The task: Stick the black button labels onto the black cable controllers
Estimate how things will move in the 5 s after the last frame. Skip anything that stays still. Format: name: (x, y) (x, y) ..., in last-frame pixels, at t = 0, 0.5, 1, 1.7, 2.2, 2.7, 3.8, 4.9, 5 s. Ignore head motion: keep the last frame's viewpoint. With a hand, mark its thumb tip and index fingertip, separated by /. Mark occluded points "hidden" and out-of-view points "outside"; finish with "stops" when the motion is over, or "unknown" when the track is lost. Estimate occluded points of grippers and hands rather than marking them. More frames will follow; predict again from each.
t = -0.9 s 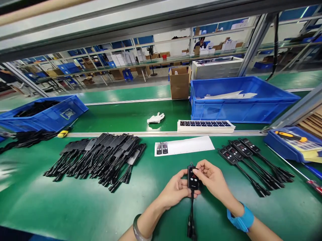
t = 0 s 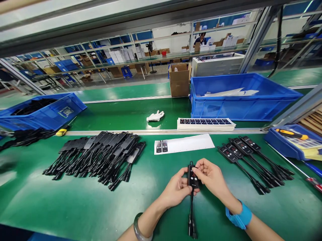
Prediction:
black cable controller: (193, 182) (192, 181) (188, 178) (204, 154) (217, 156) (230, 157) stops
black button label: (193, 177) (192, 177) (188, 173) (202, 150) (215, 152) (228, 154) stops
black cable controller: hidden hidden hidden hidden hidden hidden (163, 161) (195, 182) (195, 182)
black button label: (165, 147) (165, 147) (165, 147) (165, 147) (165, 147) (165, 147) (196, 165) (195, 178) (195, 178)
left hand: (197, 189)/(195, 172) (197, 190)/(193, 174) (186, 169)/(189, 167) (183, 171)/(184, 159) (158, 163)/(160, 153) (157, 166)/(161, 153) (170, 162)/(167, 158) (200, 191)/(198, 175) (200, 189)/(197, 176)
right hand: (192, 168)/(197, 170) (193, 167)/(198, 163) (185, 187)/(186, 158) (206, 160)/(203, 148) (212, 147)/(209, 139) (167, 141)/(166, 143) (207, 162)/(205, 164) (196, 167)/(197, 170) (196, 167)/(198, 171)

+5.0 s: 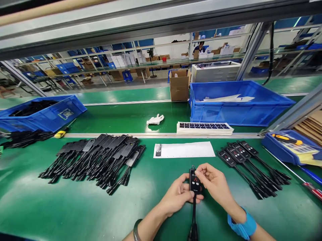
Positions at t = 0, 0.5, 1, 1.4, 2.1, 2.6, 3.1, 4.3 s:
black cable controller: (195, 186) (195, 186) (192, 184) (189, 181) (224, 158) hidden hidden hidden
black button label: (195, 182) (195, 182) (192, 179) (188, 176) (222, 155) hidden hidden hidden
black button label: (158, 151) (158, 151) (158, 151) (158, 151) (158, 151) (158, 151) (156, 154) (193, 177)
white label backing strip: (184, 150) (184, 150) (184, 150) (184, 150) (184, 150) (184, 156) (186, 157) (180, 154)
left hand: (200, 193)/(197, 180) (200, 194)/(196, 180) (192, 189)/(192, 177) (190, 176)/(190, 173) (184, 174)/(181, 158) (187, 180)/(181, 160) (182, 172)/(179, 154) (196, 191)/(192, 175)
right hand: (195, 171)/(197, 175) (195, 171)/(197, 175) (191, 178)/(191, 167) (191, 177)/(186, 165) (228, 161)/(225, 152) (178, 149)/(174, 149) (164, 150)/(163, 153) (195, 168)/(198, 172)

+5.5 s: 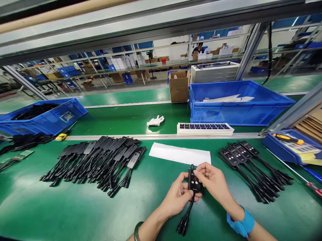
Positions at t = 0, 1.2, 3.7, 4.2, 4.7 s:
black cable controller: (194, 185) (188, 178) hidden hidden hidden
black button label: (195, 181) (188, 174) hidden hidden hidden
green circuit board with cables: hidden (50, 215) (169, 201) (177, 186) (177, 186)
left hand: (199, 190)/(193, 180) (186, 174)/(185, 169) (176, 171)/(177, 167) (179, 178)/(184, 173) (180, 178)/(184, 175)
right hand: (194, 170)/(197, 174) (187, 180)/(186, 161) unknown

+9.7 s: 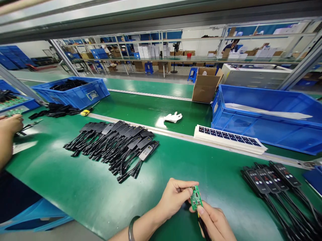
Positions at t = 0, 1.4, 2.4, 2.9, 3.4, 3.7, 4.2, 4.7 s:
left hand: (197, 191)/(200, 185) (197, 190)/(200, 186) (194, 183)/(199, 189) (189, 174)/(193, 186) (195, 185)/(193, 191) (193, 183)/(195, 189) (197, 190)/(193, 190) (189, 181)/(191, 186)

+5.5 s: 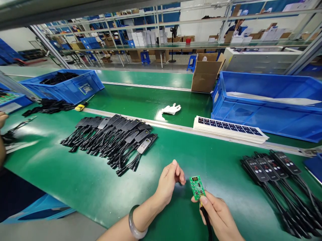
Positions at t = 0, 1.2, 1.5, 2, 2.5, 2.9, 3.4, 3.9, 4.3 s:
green circuit board with cables: (197, 188) (174, 162) (182, 174) (192, 183) (194, 186) stops
white cloth glove: (172, 109) (163, 113) (195, 177) (206, 198) (205, 199) (206, 200) (211, 199) (208, 197) (208, 198)
left hand: (179, 160)/(180, 174) (181, 164)/(182, 162) (193, 178)/(192, 176) (205, 192)/(199, 189) (202, 196)/(202, 195) (207, 198)/(202, 196) (209, 197)/(204, 196) stops
right hand: (201, 195)/(190, 203) (170, 114)/(172, 117) (195, 165)/(196, 170) (205, 179)/(198, 180) (196, 179)/(198, 179) (197, 179)/(196, 180) (202, 178)/(196, 175) (197, 180)/(193, 174) (198, 178)/(193, 174)

